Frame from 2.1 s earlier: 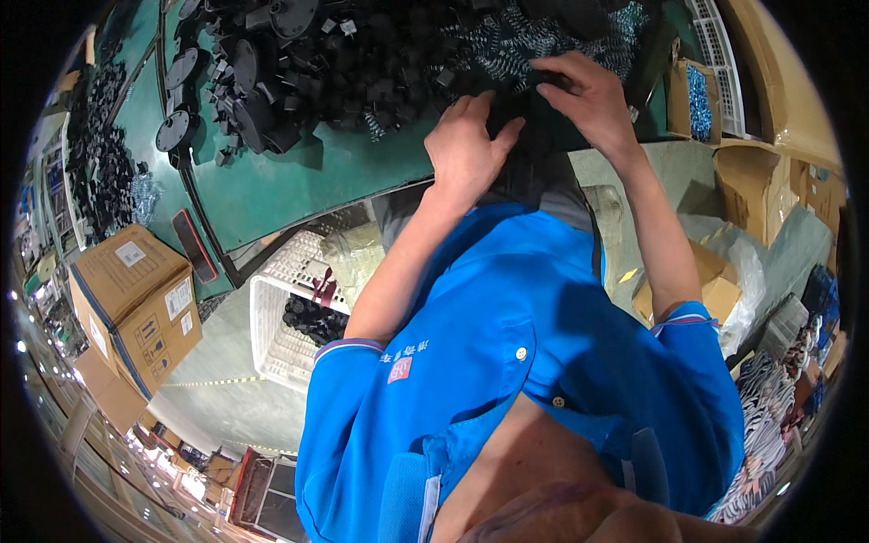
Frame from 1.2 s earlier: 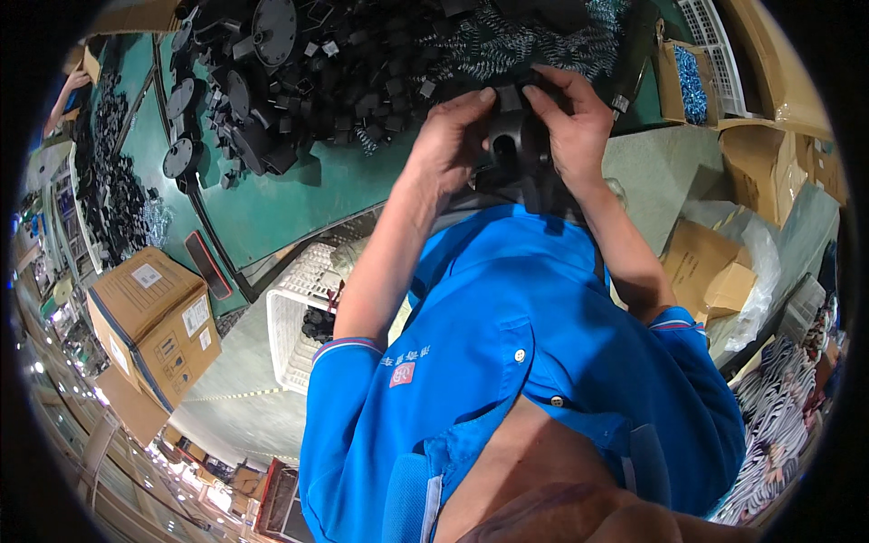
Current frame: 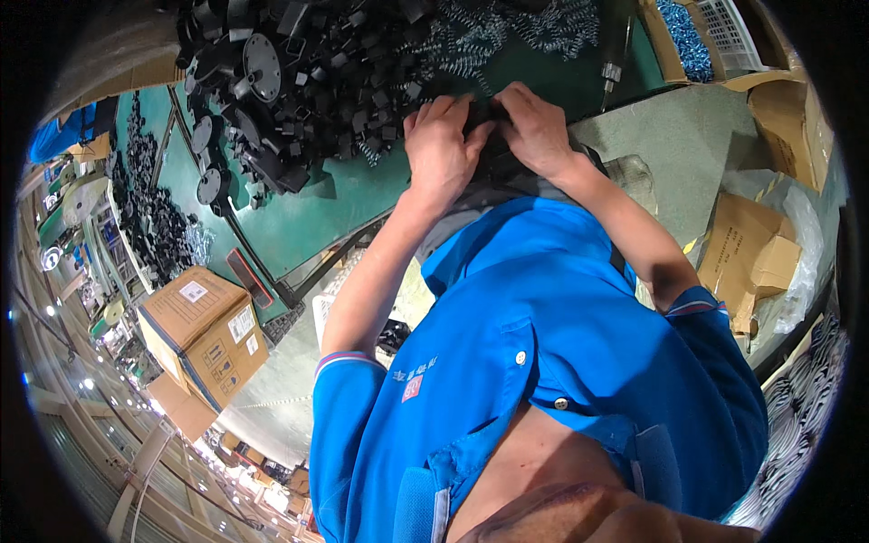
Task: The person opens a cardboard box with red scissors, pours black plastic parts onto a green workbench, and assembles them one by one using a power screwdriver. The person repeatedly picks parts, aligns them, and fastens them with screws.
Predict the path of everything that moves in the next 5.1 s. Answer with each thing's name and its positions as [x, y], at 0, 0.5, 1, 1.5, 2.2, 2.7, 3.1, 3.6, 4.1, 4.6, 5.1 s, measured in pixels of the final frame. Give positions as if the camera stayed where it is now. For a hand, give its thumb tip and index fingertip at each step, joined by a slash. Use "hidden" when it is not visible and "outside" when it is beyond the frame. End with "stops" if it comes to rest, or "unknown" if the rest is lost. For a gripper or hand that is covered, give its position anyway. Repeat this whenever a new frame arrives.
round black plastic housing: [485, 125] [445, 134] [446, 142] [442, 146] [449, 141] [460, 138] [461, 136] [459, 138] [462, 143] [489, 139] [484, 146]
left hand: [485, 129]/[470, 100] [488, 131]/[479, 98] [492, 136]/[481, 105] [492, 140]/[484, 105] [489, 138]/[486, 107] [487, 141]/[477, 108] [489, 136]/[477, 106] [487, 140]/[472, 107] [481, 151]/[468, 111] [497, 146]/[488, 107] [483, 161]/[480, 115]
right hand: [501, 122]/[498, 107] [652, 56]/[652, 40] [687, 42]/[687, 24] [627, 106]/[604, 83] [635, 167]/[627, 161] [631, 155]/[626, 154] [630, 155]/[626, 152] [625, 151]/[625, 144] [583, 158]/[594, 130] [512, 146]/[505, 116] [504, 154]/[508, 131]

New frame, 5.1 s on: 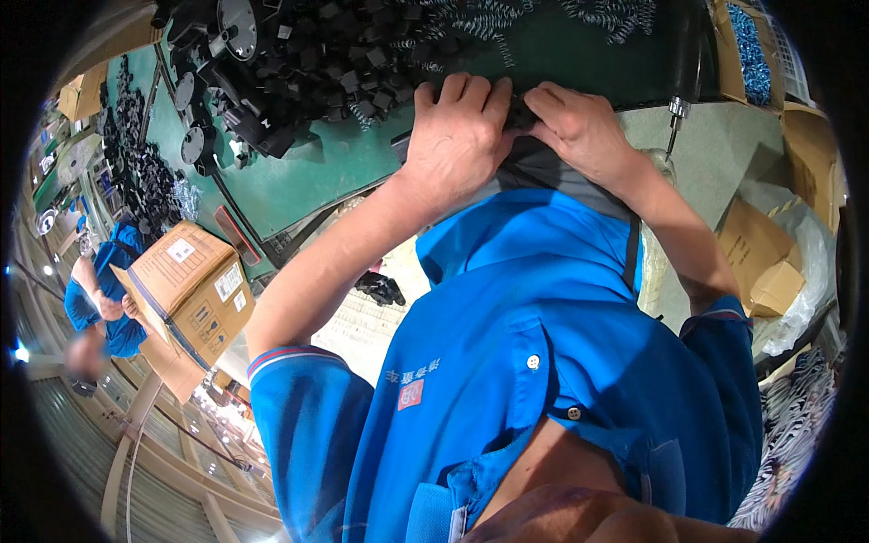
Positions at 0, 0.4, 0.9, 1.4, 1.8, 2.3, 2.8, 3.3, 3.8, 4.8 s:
dark green power screwdriver: [688, 52] [691, 36] [732, 38] [738, 102] [754, 99] [752, 105] [740, 83] [739, 92] [707, 56] [671, 30]
round black plastic housing: [502, 119] [474, 123] [481, 116] [473, 118] [466, 107] [468, 97] [451, 121] [453, 93] [474, 83] [482, 81]
left hand: [499, 137]/[503, 83] [515, 128]/[510, 77] [524, 126]/[521, 82] [518, 127]/[504, 100] [516, 122]/[509, 87] [496, 109]/[481, 70] [505, 130]/[501, 83] [511, 103]/[513, 52] [524, 94]/[520, 47] [528, 93]/[525, 45]
right hand: [525, 132]/[534, 107] [663, 32]/outside [731, 64]/[709, 16] unknown

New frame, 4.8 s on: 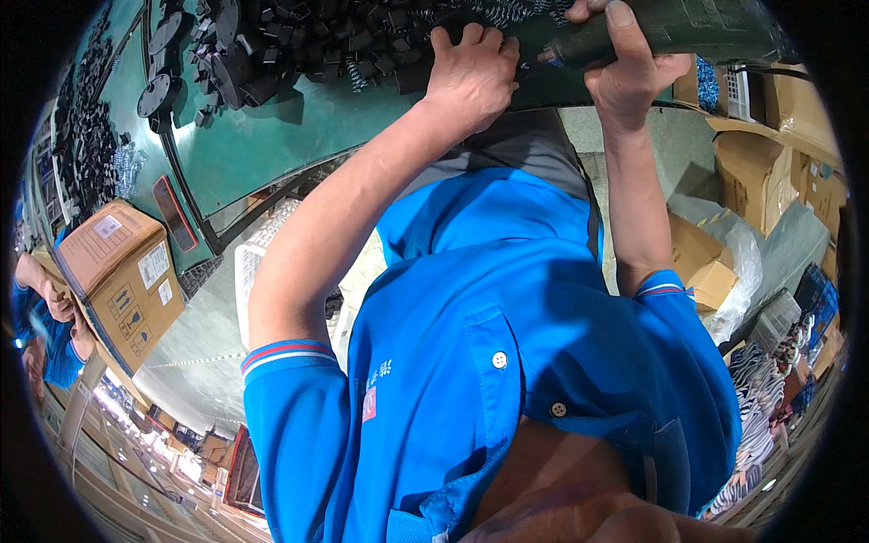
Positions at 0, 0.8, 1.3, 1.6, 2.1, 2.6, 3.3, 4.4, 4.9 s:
dark green power screwdriver: [659, 33] outside [677, 41] [659, 36] [654, 42] [650, 49] stops
round black plastic housing: [462, 71] [463, 75] [485, 66] [449, 75] [270, 275] [272, 291] [276, 319] hidden hidden
round black plastic housing: hidden hidden hidden hidden hidden hidden hidden [425, 139] [422, 108]
small metal coil spring: hidden hidden hidden hidden hidden [482, 84] [482, 84] [482, 84] [478, 45]
left hand: [509, 82]/[514, 41] [505, 93]/[501, 62] [510, 90]/[521, 45] [469, 79]/[449, 39] [245, 256]/[243, 237] [233, 281]/[237, 279] [238, 309]/[240, 320] [443, 105]/[413, 83] [483, 100]/[489, 93]
right hand: [630, 2]/outside [544, 39]/outside [653, 47]/[678, 45] [651, 44]/[678, 36] [712, 76]/[713, 68] [706, 69]/[706, 64] [704, 71]/[706, 66] [612, 145]/[611, 141] [611, 129]/[618, 124]

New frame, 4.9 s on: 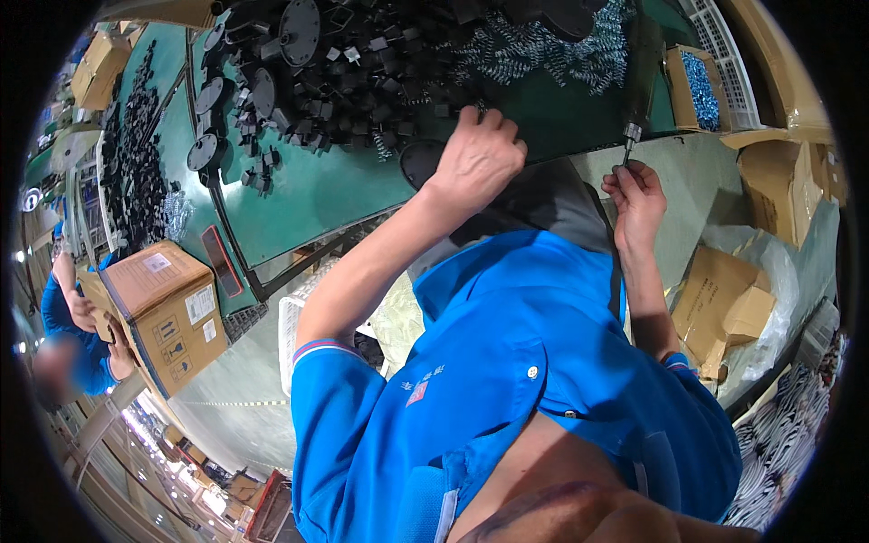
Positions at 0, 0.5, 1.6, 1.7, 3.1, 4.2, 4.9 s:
round black plastic housing: [426, 163] [426, 163] [426, 163] [426, 163] [449, 175] [474, 177] [491, 187]
small metal coil spring: [481, 109] [407, 132] hidden hidden hidden hidden hidden
small black plastic button: hidden hidden hidden hidden [520, 129] [499, 131] [490, 132]
left hand: [496, 158]/[501, 151] [406, 128]/[402, 116] [486, 86]/[503, 73] [487, 84]/[504, 69] [441, 156]/[409, 127] [458, 157]/[445, 144] [470, 166]/[479, 151]
right hand: [622, 169]/[628, 163] [626, 173]/[631, 165] [622, 170]/[625, 163] [621, 170]/[624, 163] [517, 139]/[513, 118] [494, 138]/[500, 116] [495, 145]/[495, 120]

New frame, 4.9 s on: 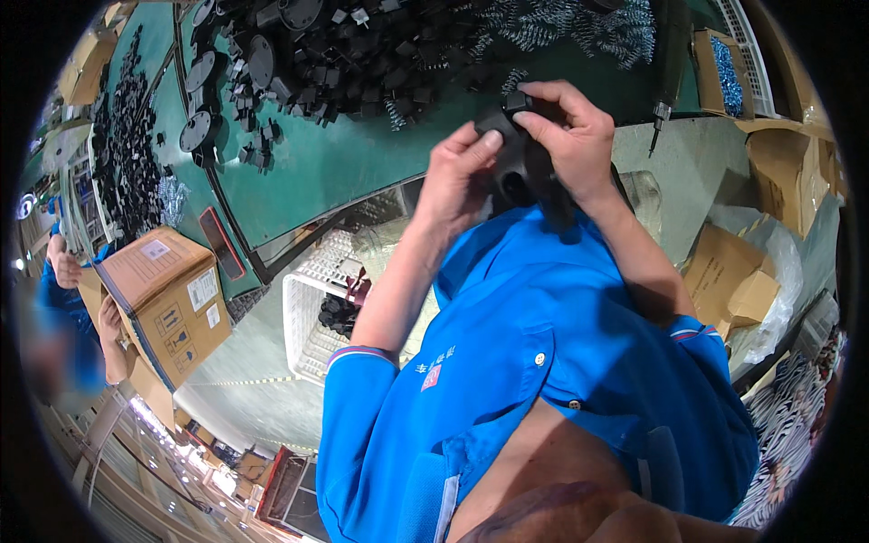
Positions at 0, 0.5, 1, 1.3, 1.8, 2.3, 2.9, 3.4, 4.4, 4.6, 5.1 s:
dark green power screwdriver: [675, 57] [675, 57] [675, 57] [675, 57] [665, 49] [730, 63] [692, 63] [682, 55] [726, 68] [727, 69] [718, 75]
round black plastic housing: [516, 160] [526, 192] [551, 103] [551, 104] [517, 105] [513, 109] stops
small black plastic button: [516, 102] [535, 129] hidden hidden hidden hidden hidden hidden hidden hidden hidden
left hand: [494, 137]/[502, 122] [499, 146]/[524, 126] [561, 107]/[547, 66] [553, 119]/[541, 85] [558, 115]/[543, 94] [559, 114]/[542, 94] [559, 113]/[543, 95] [560, 113]/[542, 95] [559, 114]/[547, 85] [557, 114]/[545, 84] [556, 115]/[542, 93]
right hand: [522, 116]/[522, 90] [541, 146]/[546, 121] [572, 101]/[575, 82] [572, 109]/[569, 87] [650, 49]/[684, 36] [719, 25]/outside [672, 23]/outside [658, 19]/outside [687, 36]/[696, 16] [696, 36]/[703, 17] [696, 47]/[702, 24]

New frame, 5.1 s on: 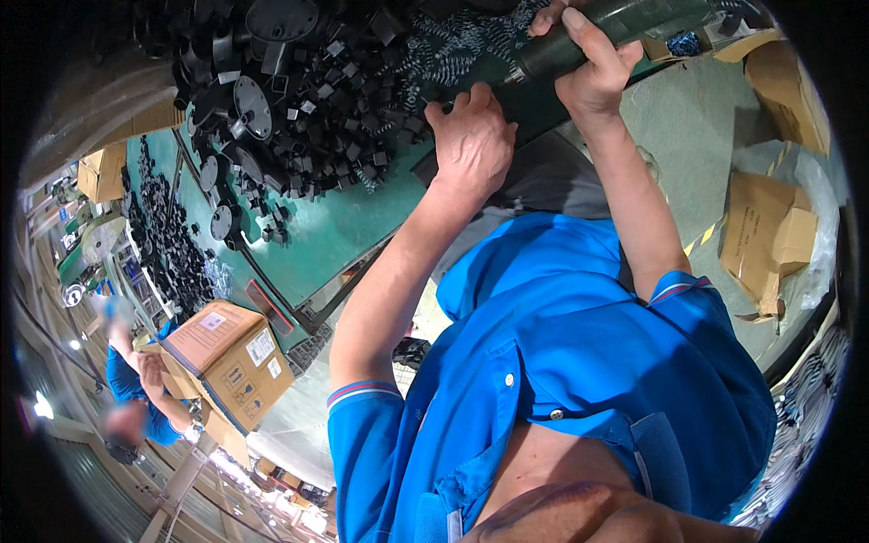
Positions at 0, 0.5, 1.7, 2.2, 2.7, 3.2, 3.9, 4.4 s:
dark green power screwdriver: [604, 30] [606, 36] [591, 47] [580, 45] [617, 18] [602, 18] [609, 31] [605, 36]
right hand: [578, 9]/outside [600, 11]/[591, 8] [599, 2]/outside outside outside outside [592, 3]/outside [614, 1]/outside

